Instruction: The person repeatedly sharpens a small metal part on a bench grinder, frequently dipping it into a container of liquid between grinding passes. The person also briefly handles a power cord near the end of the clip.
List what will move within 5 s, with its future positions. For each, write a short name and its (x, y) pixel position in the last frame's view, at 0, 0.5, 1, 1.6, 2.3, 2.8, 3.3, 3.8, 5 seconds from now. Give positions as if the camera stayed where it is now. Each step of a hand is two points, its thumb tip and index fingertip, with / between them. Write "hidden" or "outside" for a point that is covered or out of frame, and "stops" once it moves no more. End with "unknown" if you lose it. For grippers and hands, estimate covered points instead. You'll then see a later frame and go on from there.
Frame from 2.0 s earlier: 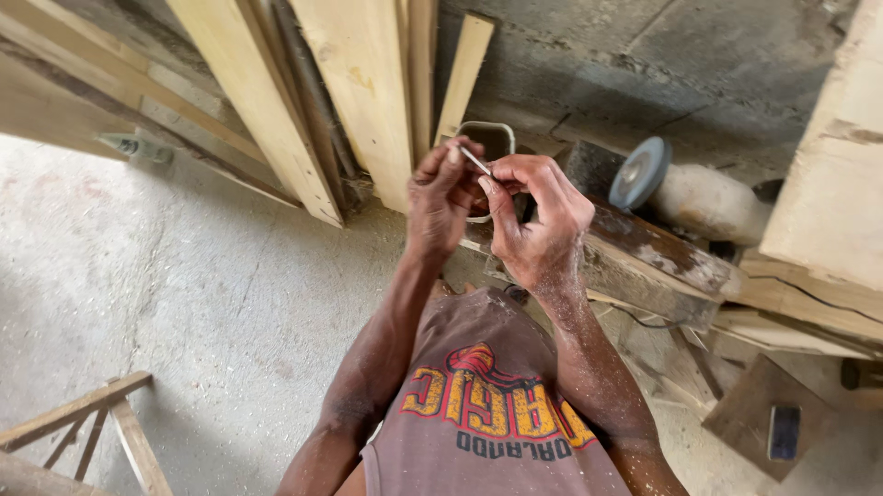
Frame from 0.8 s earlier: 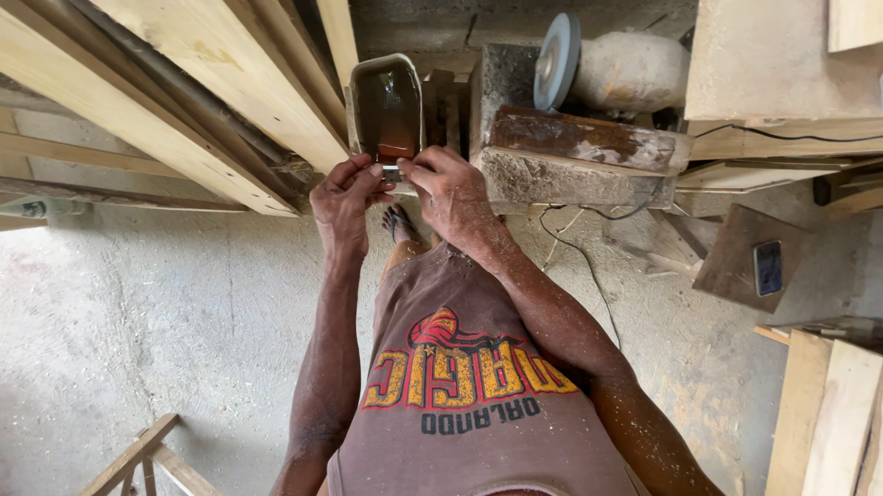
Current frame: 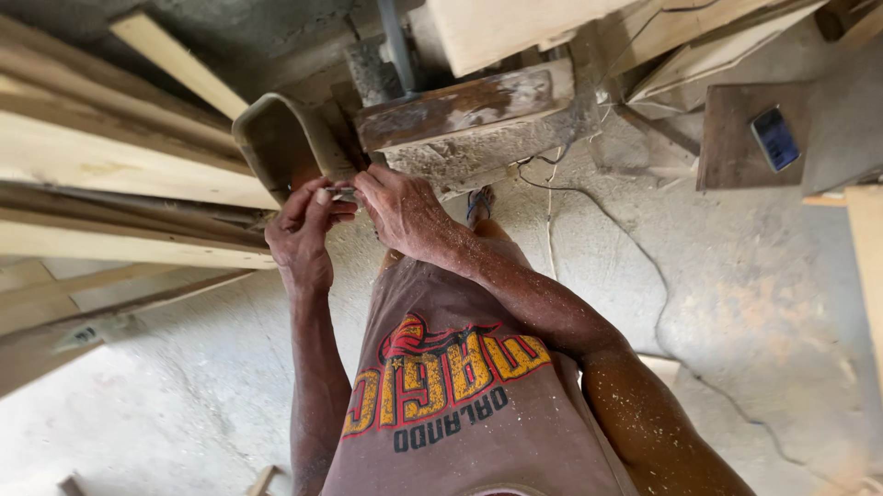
small slotted metal blade: (342, 192) (400, 195) (506, 206) (523, 365) outside (641, 444) (721, 380) (779, 324) (772, 358)
left hand: (321, 192)/(326, 178) (391, 185)/(388, 176) (498, 191)/(497, 178) (526, 348)/(530, 346) (564, 479)/(565, 471) (648, 434)/(650, 429) (720, 362)/(721, 354) (770, 311)/(760, 299) (764, 341)/(759, 336)
right hand: (362, 202)/(358, 188) (407, 205)/(418, 194) (501, 227)/(525, 211) (528, 381)/(531, 378) outside (650, 467)/(655, 462) (735, 394)/(741, 387) (808, 335)/(803, 324) (777, 375)/(792, 379)

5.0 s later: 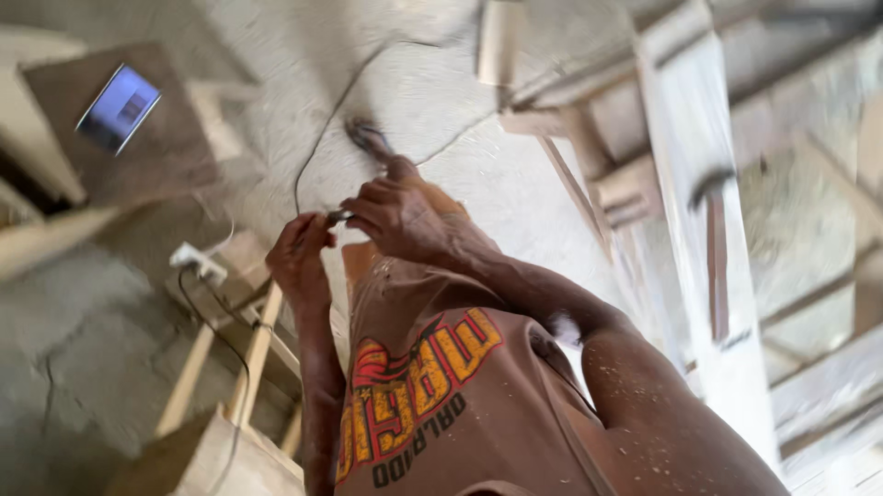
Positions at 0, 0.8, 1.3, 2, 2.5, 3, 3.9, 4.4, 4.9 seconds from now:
small slotted metal blade: (338, 216) (513, 202) (608, 183) (662, 259) (735, 286) hidden hidden hidden hidden
small slotted metal blade: (735, 339) (735, 339) (700, 336) (704, 339) (755, 316) (698, 278) (486, 207) (410, 307) (362, 444)
left hand: (322, 219)/(322, 212) (500, 197)/(499, 197) (619, 159)/(617, 157) (673, 247)/(679, 242) (725, 293)/(752, 285) (670, 250)/(661, 245) (468, 200)/(463, 191) (399, 293)/(398, 281) (362, 447)/(363, 429)
right hand: (352, 225)/(351, 210) (687, 326)/(687, 322) (679, 340)/(676, 343) (688, 343)/(680, 340) (723, 312)/(710, 307) (697, 288)/(690, 281) (500, 195)/(493, 189) (417, 298)/(403, 297) (344, 440)/(335, 442)

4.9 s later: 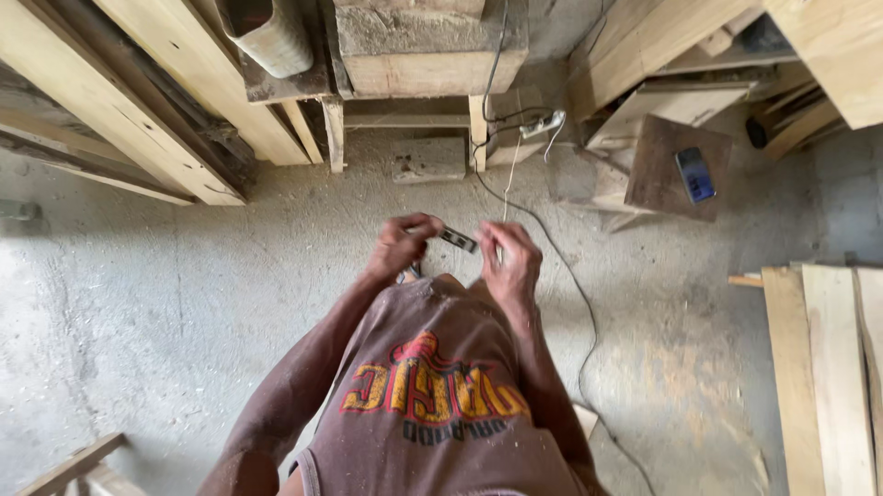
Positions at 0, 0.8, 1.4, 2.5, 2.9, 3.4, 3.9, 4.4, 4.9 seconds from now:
small slotted metal blade: hidden (354, 235) (354, 231) (490, 217) (538, 207) hidden hidden hidden (550, 166)
small slotted metal blade: (458, 240) (369, 193) (383, 201) (503, 189) (554, 187) (564, 181) (555, 155) stops
left hand: (436, 229)/(441, 234) (343, 194)/(347, 200) (361, 191)/(363, 197) (485, 177)/(486, 184) (536, 172)/(537, 178) (550, 165)/(549, 179) (543, 140)/(549, 146) (543, 134)/(550, 138) (538, 137)/(546, 137)
right hand: (485, 233)/(486, 223) (610, 89)/(606, 87) (562, 216)/(557, 218) (595, 176)/(591, 178) (604, 172)/(599, 174) (593, 142)/(589, 144) (568, 115)/(571, 98) (564, 103)/(564, 104) (561, 111)/(563, 105)

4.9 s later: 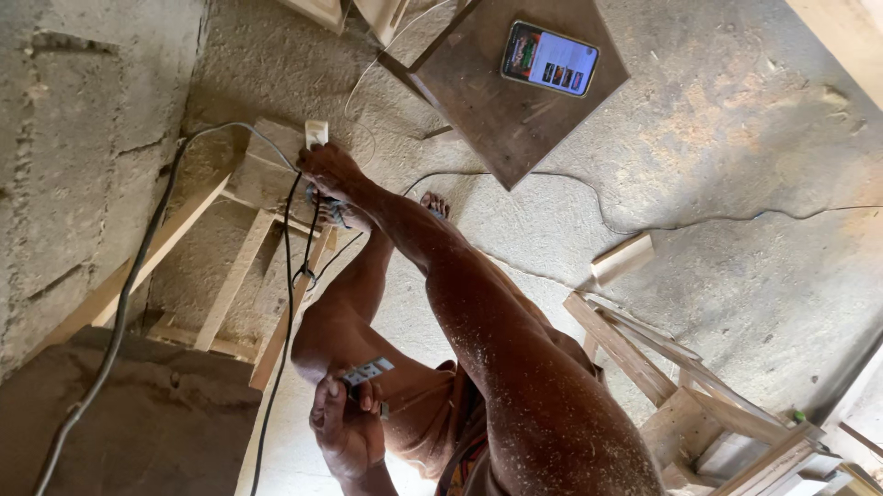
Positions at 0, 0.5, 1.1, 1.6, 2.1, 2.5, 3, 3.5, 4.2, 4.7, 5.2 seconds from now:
small slotted metal blade: (384, 409) (381, 404) (400, 418) hidden hidden hidden hidden hidden hidden hidden hidden
small slotted metal blade: (366, 371) (370, 366) (399, 370) (456, 438) (470, 438) (462, 485) (478, 447) (606, 389) (641, 330) (764, 301) (828, 166)
black power cord: (279, 379) (279, 379) outside (272, 473) (316, 460) outside outside outside outside hidden hidden
left hand: (332, 389)/(339, 378) (334, 380)/(339, 368) (355, 384)/(363, 371) (417, 456)/(425, 451) (433, 459)/(439, 451) outside (451, 461)/(462, 455) (574, 405)/(575, 391) (633, 329)/(623, 326) (764, 295)/(752, 296) (827, 157)/(816, 160)
right hand: (296, 164)/(290, 155) (298, 161)/(287, 148) (307, 218)/(299, 203) (394, 275)/(385, 262) (423, 301)/(422, 301) (435, 343)/(431, 338) (583, 358)/(574, 352) (675, 337)/(670, 334) (637, 413)/(633, 407) (746, 373)/(739, 366) outside

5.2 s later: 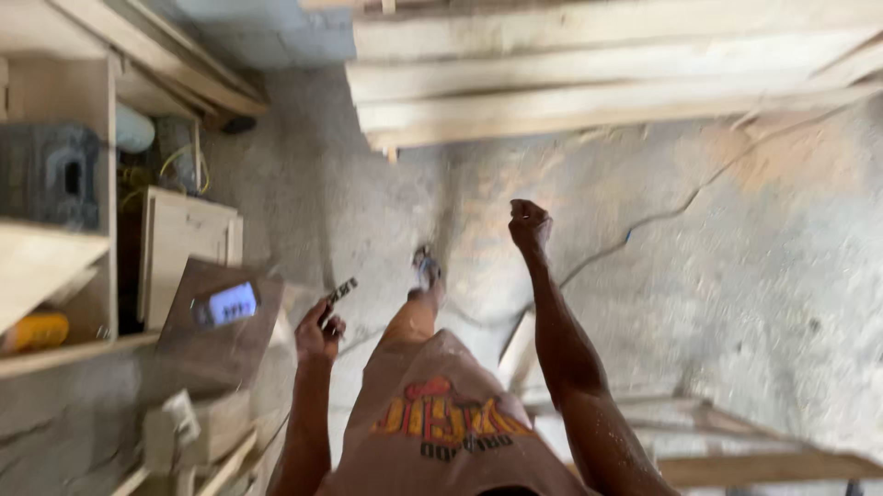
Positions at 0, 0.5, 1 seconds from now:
small slotted metal blade: (341, 289) (315, 197) (328, 164)
left hand: (319, 292)/(327, 293) (294, 209)/(300, 210) (320, 184)/(323, 182)
right hand: (514, 192)/(513, 197) outside outside

